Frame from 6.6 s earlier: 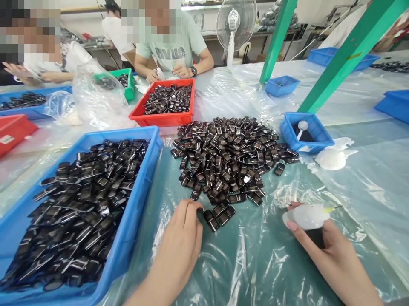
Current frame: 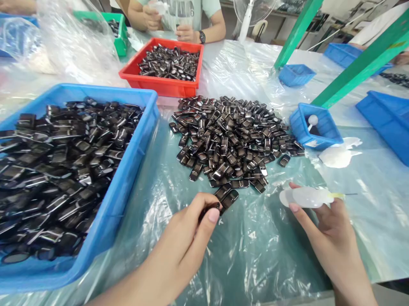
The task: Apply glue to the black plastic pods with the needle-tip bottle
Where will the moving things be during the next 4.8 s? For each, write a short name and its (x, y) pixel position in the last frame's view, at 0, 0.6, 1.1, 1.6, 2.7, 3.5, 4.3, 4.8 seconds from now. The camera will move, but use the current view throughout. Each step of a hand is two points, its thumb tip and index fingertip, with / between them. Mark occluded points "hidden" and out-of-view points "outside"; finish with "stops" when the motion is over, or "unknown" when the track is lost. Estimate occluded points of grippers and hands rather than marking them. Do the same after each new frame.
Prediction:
black plastic pod: (212, 209) (210, 204) (230, 230) (238, 242) hidden hidden hidden hidden
black plastic pod: (196, 172) (196, 172) (196, 172) (196, 172) (196, 172) (196, 173) (203, 189) (211, 206)
left hand: (218, 209)/(222, 214) (214, 206)/(220, 201) (236, 236)/(239, 219) (246, 253)/(246, 240) (159, 173)/(129, 130) (198, 177)/(194, 177) (211, 190)/(204, 187) (216, 200)/(220, 223)
right hand: (290, 205)/(308, 197) (239, 236)/(221, 231) (256, 225)/(255, 232) (249, 247)/(251, 250) (307, 233)/(285, 227) (310, 239)/(303, 245) (293, 205)/(303, 197) (294, 207)/(306, 198)

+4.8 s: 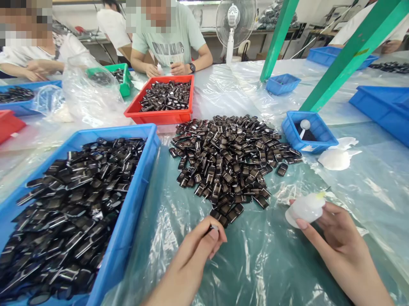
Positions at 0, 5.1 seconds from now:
black plastic pod: (214, 229) (240, 252)
left hand: (217, 224)/(224, 246) (237, 257)/(249, 244)

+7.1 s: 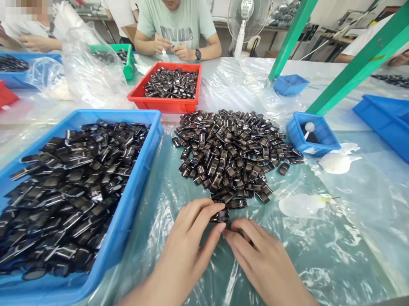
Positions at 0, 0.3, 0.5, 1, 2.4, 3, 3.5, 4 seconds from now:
black plastic pod: (219, 216) (224, 222) (227, 226) (229, 228) (237, 241) (252, 276) hidden hidden
left hand: (217, 222)/(225, 209) (221, 228)/(230, 214) (225, 231)/(234, 218) (227, 234)/(237, 221) (234, 245)/(246, 235) (256, 279)/(265, 264) unknown
right hand: (241, 236)/(223, 234) (243, 239)/(242, 246) (248, 233)/(251, 237) (265, 227)/(270, 233) (253, 243)/(248, 242) (264, 286)/(244, 238) unknown

